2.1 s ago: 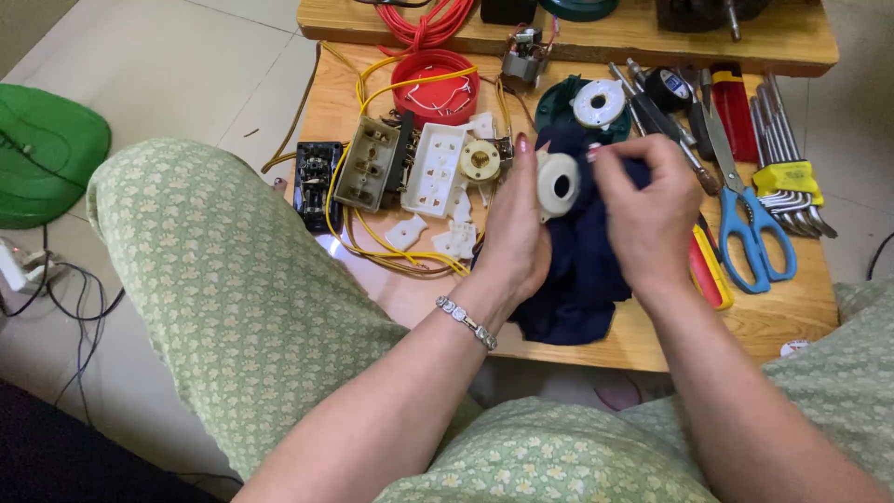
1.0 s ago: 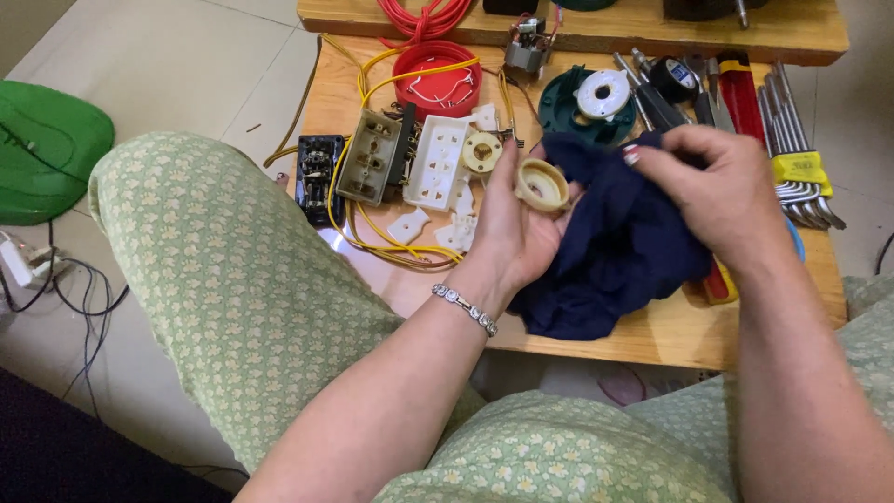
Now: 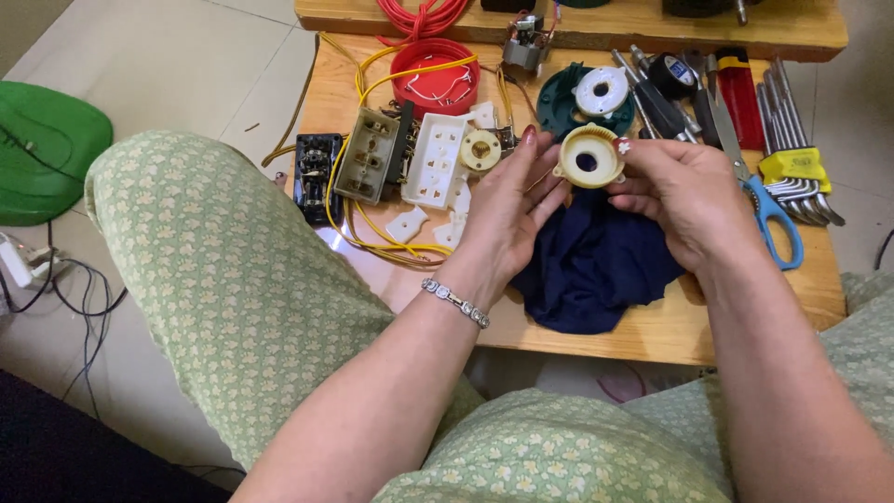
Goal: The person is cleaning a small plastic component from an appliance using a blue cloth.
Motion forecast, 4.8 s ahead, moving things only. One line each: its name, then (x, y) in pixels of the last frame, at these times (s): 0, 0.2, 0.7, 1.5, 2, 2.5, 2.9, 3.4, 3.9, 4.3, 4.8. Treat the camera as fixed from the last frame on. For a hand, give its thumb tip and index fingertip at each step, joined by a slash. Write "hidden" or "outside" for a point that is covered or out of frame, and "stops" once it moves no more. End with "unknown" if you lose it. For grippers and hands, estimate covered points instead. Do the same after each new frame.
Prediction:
cream plastic ring gear cup: (590, 158) (589, 159) (581, 162) (454, 106) (444, 128) (442, 186) stops
white round plastic cover with tabs: (601, 91) (601, 91) (601, 91) (601, 91) (601, 91) (601, 91) (601, 91) (613, 110) (606, 114) (602, 117) (599, 117)
left hand: (528, 138)/(550, 142) (555, 148)/(568, 150) (559, 158)/(563, 149) (433, 100)/(425, 98) (453, 130)/(437, 103) (596, 201)/(607, 182) (591, 210)/(594, 195) (621, 214)/(605, 185) (612, 219)/(595, 188) (606, 219)/(592, 190) (592, 219)/(586, 202)
right hand: (626, 147)/(615, 157) (623, 147)/(614, 153) (615, 159)/(598, 173) (587, 184)/(592, 174) (589, 184)/(589, 175) (646, 115)/(635, 110) (643, 76)/(636, 75) (633, 96)/(635, 100) (627, 100)/(633, 100) (618, 103)/(626, 110) (623, 105)/(619, 109)

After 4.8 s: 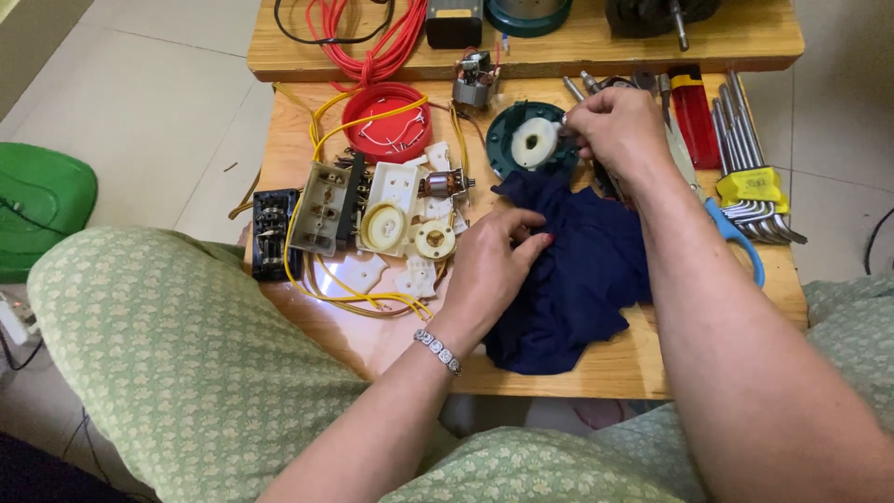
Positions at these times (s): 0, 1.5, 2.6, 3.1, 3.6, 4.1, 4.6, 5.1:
dark blue cloth: (573, 275) (573, 275) (573, 275) (566, 275) (566, 282) (574, 284) (561, 279) (581, 259)
white round plastic cover with tabs: (535, 142) (519, 148) (577, 178) (598, 171) (574, 198) (573, 199) (515, 185) (494, 182)
left hand: (543, 242)/(538, 225) (545, 235)/(543, 228) (547, 232)/(528, 223) (480, 194)/(521, 196) (502, 192)/(557, 204) (541, 215)/(568, 207) (516, 210)/(530, 198) (495, 201)/(508, 192)
right hand: (574, 119)/(571, 123) (564, 129)/(561, 129) (630, 153)/(622, 153) (655, 149)/(644, 153) (633, 169)/(623, 167) (625, 177)/(617, 171) (661, 200)/(668, 195) (756, 154)/(741, 154)

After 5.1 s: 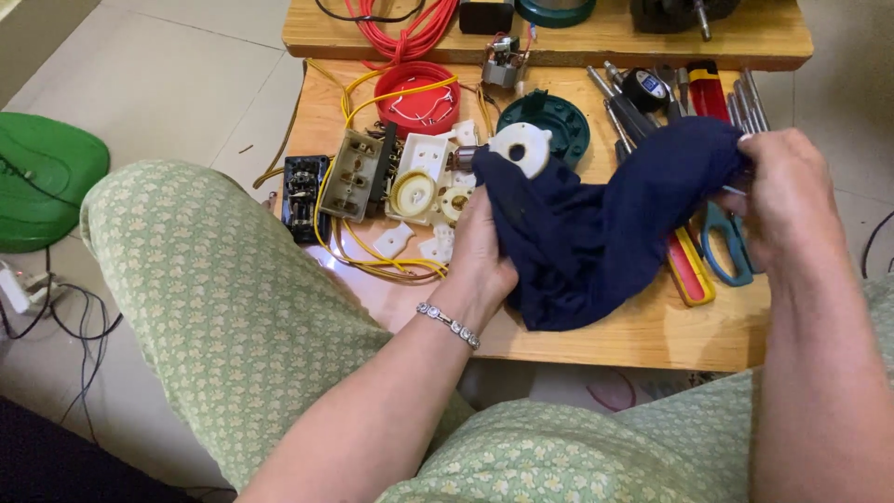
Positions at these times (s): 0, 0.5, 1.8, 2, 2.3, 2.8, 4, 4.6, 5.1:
dark blue cloth: (594, 231) (559, 242) (566, 248) (559, 255) (556, 259) (559, 258) (561, 259) (553, 258) (551, 258)
white round plastic cover with tabs: (518, 151) (546, 160) (549, 170) (553, 167) (556, 178) (562, 179) (552, 181) (548, 178) (545, 171)
left hand: (511, 178)/(523, 172) (543, 180)/(544, 185) (530, 179)/(533, 175) (544, 188)/(550, 190) (539, 197)/(548, 207) (545, 196)/(551, 209) (530, 185)/(537, 197) (525, 180)/(535, 191) (531, 190)/(539, 200)
right hand: (754, 141)/(740, 142) (580, 179)/(579, 150) (609, 165)/(614, 146) (569, 187)/(580, 149) (582, 173)/(582, 159) (576, 171)/(571, 162) (586, 169)/(596, 165) (579, 184)/(577, 170) (566, 179)/(560, 167)

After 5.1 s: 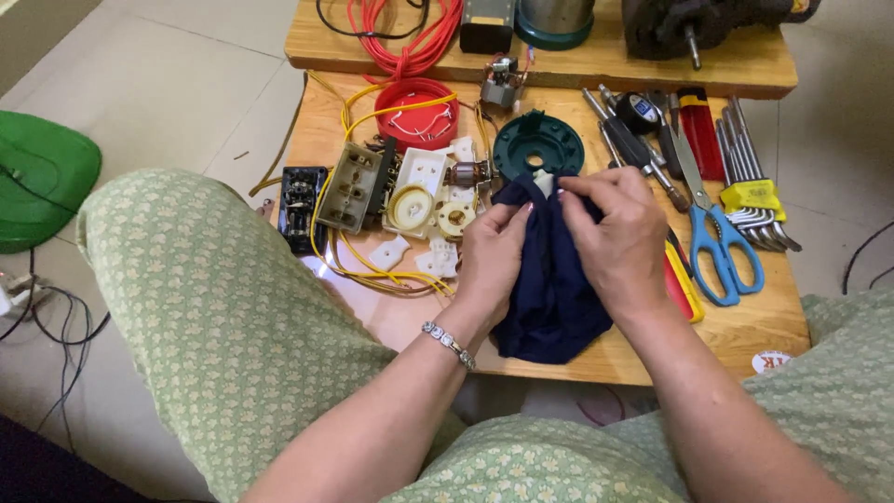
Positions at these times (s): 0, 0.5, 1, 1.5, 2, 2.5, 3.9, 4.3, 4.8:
dark blue cloth: (549, 272) (547, 275) (571, 266) (554, 271) (553, 271) (549, 272) (549, 267) (575, 264) (600, 261)
white round plastic cover with tabs: (543, 187) (539, 188) (555, 194) (544, 183) (546, 190) (545, 184) (546, 187) (593, 187) (621, 168)
left hand: (529, 205)/(537, 215) (528, 202)/(538, 214) (528, 194)/(539, 209) (541, 194)/(540, 199) (518, 186)/(525, 225) (546, 195)/(531, 201) (517, 184)/(524, 208) (541, 207)/(549, 200) (541, 220)/(538, 175)
right hand: (565, 196)/(559, 184) (560, 202)/(555, 188) (621, 168)/(625, 150) (554, 204)/(565, 167) (567, 189)/(569, 189) (562, 198)/(565, 177) (558, 207)/(568, 194) (624, 175)/(627, 179) (657, 171)/(661, 155)

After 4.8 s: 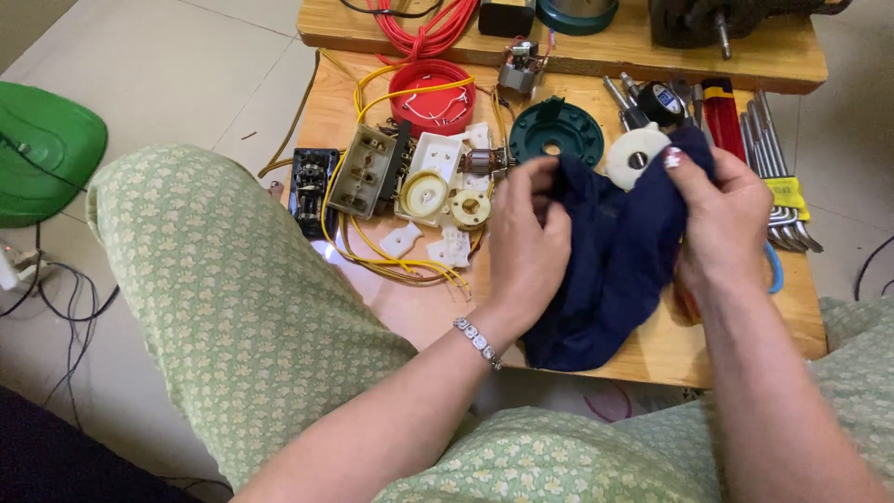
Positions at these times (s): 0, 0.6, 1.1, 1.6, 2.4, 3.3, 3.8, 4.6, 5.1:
dark blue cloth: (612, 254) (611, 259) (583, 274) (577, 273) (573, 279) (574, 276) (593, 257) (612, 249) (583, 256)
white round plastic cover with tabs: (637, 159) (536, 173) (555, 179) (564, 182) (557, 194) (545, 185) (531, 152) (533, 156) (523, 144)
left hand: (554, 210)/(552, 164) (489, 148)/(558, 152) (543, 152)/(569, 165) (558, 160)/(562, 153) (557, 153)/(550, 171) (521, 117)/(540, 152) (505, 132)/(537, 124) (486, 142)/(552, 135) (477, 129)/(536, 116)
right hand: (675, 164)/(679, 147) (672, 152)/(696, 140) (588, 175)/(587, 154) (588, 187)/(590, 172) (578, 191)/(583, 180) (575, 192)/(576, 166) (646, 163)/(641, 147) (681, 154)/(681, 124) (625, 205)/(606, 189)

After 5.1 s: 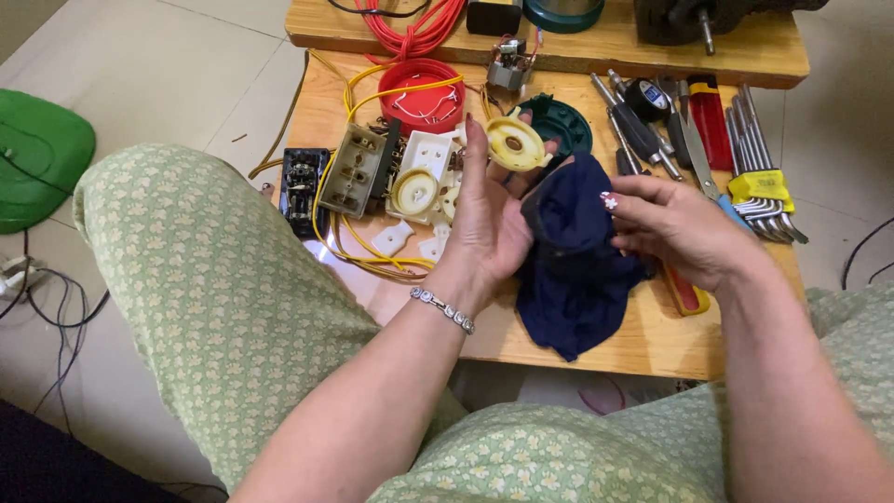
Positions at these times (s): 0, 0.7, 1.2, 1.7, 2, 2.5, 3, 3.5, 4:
dark blue cloth: (576, 254) (626, 235) (637, 231) (632, 238) (626, 244) (631, 253) (643, 237) (621, 254) (621, 245)
white round plastic cover with tabs: (514, 144) (570, 146) (548, 129) (562, 138) (531, 125) (549, 140) (568, 149) (493, 114) (559, 155)
left hand: (467, 129)/(526, 116) (558, 145)/(580, 114) (516, 123)/(560, 94) (520, 131)/(577, 123) (485, 115)/(555, 111) (497, 123)/(579, 119) (526, 133)/(600, 142) (444, 109)/(517, 90) (545, 142)/(574, 149)
right hand: (616, 203)/(597, 188) (681, 151)/(677, 172) (747, 106)/(736, 121) (696, 107)/(691, 138) (678, 126)/(667, 128) (659, 164)/(667, 160) (710, 122)/(706, 152) (642, 198)/(656, 223) (652, 197)/(650, 170)

